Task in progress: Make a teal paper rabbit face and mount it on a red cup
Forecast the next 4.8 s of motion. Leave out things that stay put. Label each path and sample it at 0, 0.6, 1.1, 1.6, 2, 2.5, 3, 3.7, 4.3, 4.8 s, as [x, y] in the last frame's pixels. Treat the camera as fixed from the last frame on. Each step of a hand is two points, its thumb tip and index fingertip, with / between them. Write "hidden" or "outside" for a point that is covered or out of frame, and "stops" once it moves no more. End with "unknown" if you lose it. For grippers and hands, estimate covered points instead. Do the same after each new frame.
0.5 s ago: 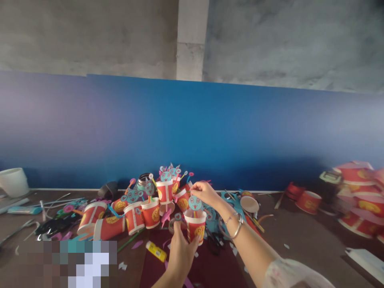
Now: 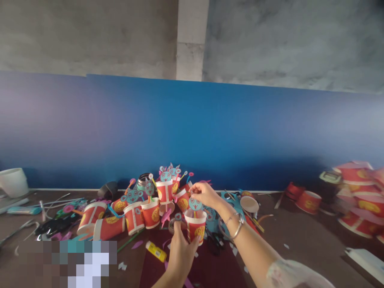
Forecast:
red paper cup with teal rabbit face: [196, 226] [189, 222] [189, 222] [194, 221] [199, 217] stops
thin white tape roll: hidden hidden [231, 227] [231, 227] [231, 227] [223, 223] [215, 218] stops
left hand: [195, 236]/[187, 229] [192, 226]/[184, 224] [191, 229]/[181, 236] [193, 233]/[184, 246] [201, 233]/[201, 240] [198, 230]/[198, 233] [206, 242]/[204, 223] [210, 240]/[213, 232] [207, 240]/[209, 222] [209, 235]/[213, 227]
right hand: [192, 197]/[190, 194] [197, 196]/[192, 193] [206, 281]/outside [207, 278]/[199, 277] [203, 237]/[203, 241] [228, 233]/[225, 234] [218, 227]/[216, 226] [220, 227]/[218, 226] [218, 228]/[216, 228] [216, 230]/[213, 229]

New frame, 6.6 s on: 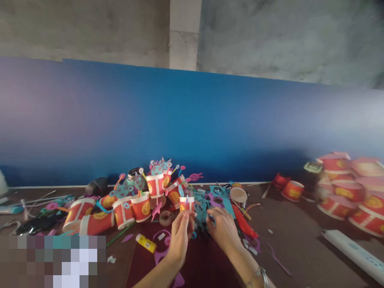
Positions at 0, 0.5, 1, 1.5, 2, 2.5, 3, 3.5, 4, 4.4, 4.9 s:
left hand: [188, 211]/[195, 216] [191, 213]/[196, 222] [187, 212]/[193, 208] [189, 215]/[194, 211] [195, 213]/[195, 223] [196, 214]/[196, 224] [197, 215]/[197, 223] [196, 215]/[196, 223] [191, 213]/[192, 219] [193, 217]/[196, 222] [195, 216]/[196, 222]
right hand: [208, 218]/[205, 216] [202, 219]/[202, 224] [203, 220]/[205, 225] [201, 224]/[197, 221] [201, 217]/[202, 223] [198, 219]/[200, 227] [197, 219]/[197, 220] [196, 220]/[196, 225] stops

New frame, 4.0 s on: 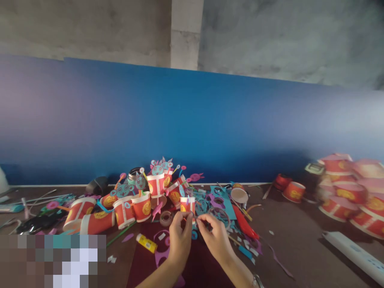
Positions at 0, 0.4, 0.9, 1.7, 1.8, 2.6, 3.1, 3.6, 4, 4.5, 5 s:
red paper cup with teal rabbit face: [188, 208] [188, 208] [188, 208] [188, 208] [188, 208] [188, 208] [187, 209] [203, 220] [208, 226] stops
left hand: [193, 214]/[193, 219] [195, 217]/[197, 222] [196, 217]/[198, 223] [192, 213]/[193, 218] [192, 213]/[193, 218] [197, 219]/[200, 224] [191, 217]/[178, 203] [206, 233]/[199, 213] [211, 240]/[205, 221] [209, 240]/[204, 223] [210, 242]/[204, 224]
right hand: [198, 219]/[197, 225] [198, 219]/[197, 227] [198, 219]/[197, 227] [202, 221]/[201, 228] [202, 223]/[203, 233] [202, 218]/[199, 221] [202, 214]/[200, 217] [222, 190]/[222, 191] [214, 190]/[213, 192] [214, 190]/[212, 192] [211, 193]/[213, 191]

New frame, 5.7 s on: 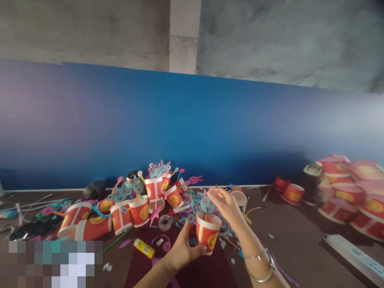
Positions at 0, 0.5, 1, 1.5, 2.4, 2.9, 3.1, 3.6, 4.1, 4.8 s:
red paper cup with teal rabbit face: [208, 232] [211, 238] [199, 224] [184, 213] [188, 216] [187, 216] [189, 217] stops
left hand: [208, 248]/[203, 227] [213, 255]/[210, 231] [198, 232]/[200, 214] [185, 212]/[188, 205] [193, 218]/[192, 210] [192, 218]/[190, 206] [193, 219]/[192, 209] stops
right hand: [208, 193]/[209, 191] [207, 198]/[210, 189] [207, 199]/[205, 184] [209, 207]/[208, 211] [191, 234]/[189, 239] [190, 240]/[191, 246] [191, 239]/[191, 244] [190, 232]/[190, 236] [193, 245]/[193, 249] [192, 243]/[190, 245]

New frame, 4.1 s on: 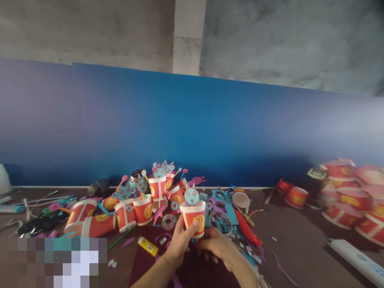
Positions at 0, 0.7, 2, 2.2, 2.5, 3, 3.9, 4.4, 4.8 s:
red paper cup with teal rabbit face: [194, 218] [194, 219] [199, 222] [200, 223] [199, 223] [198, 221] [198, 222] stops
left hand: [198, 220]/[196, 210] [199, 221]/[197, 210] [203, 227]/[201, 213] [205, 229]/[203, 215] [203, 226]/[202, 213] [202, 224]/[200, 211] [203, 225]/[201, 212] stops
right hand: [196, 245]/[196, 249] [195, 242]/[194, 245] [213, 213]/[211, 216] [213, 214]/[211, 216] [216, 211]/[214, 214] [217, 211]/[217, 215] [213, 214]/[212, 210] [213, 214]/[214, 221] [213, 216]/[217, 225]

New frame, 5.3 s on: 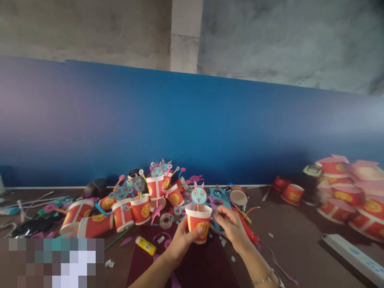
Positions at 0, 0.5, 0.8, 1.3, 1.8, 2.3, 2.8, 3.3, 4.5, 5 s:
red paper cup with teal rabbit face: [199, 222] [195, 219] [197, 222] [194, 218] [202, 217] [200, 221] [201, 220] [198, 219] [205, 233] [204, 232]
left hand: [202, 227]/[202, 213] [199, 223]/[197, 208] [202, 227]/[200, 213] [200, 225]/[196, 213] [187, 211]/[189, 207] [186, 210]/[189, 207] [185, 209]/[186, 204] [200, 224]/[197, 211] [206, 238]/[206, 225] [204, 232]/[207, 221]
right hand: [211, 213]/[219, 222] [211, 210]/[209, 201] [210, 210]/[213, 217] [206, 214]/[205, 202] [203, 219]/[199, 206] [202, 226]/[197, 211] [203, 222]/[197, 209] [204, 219]/[196, 210] [215, 209]/[214, 213] [215, 212]/[215, 214]

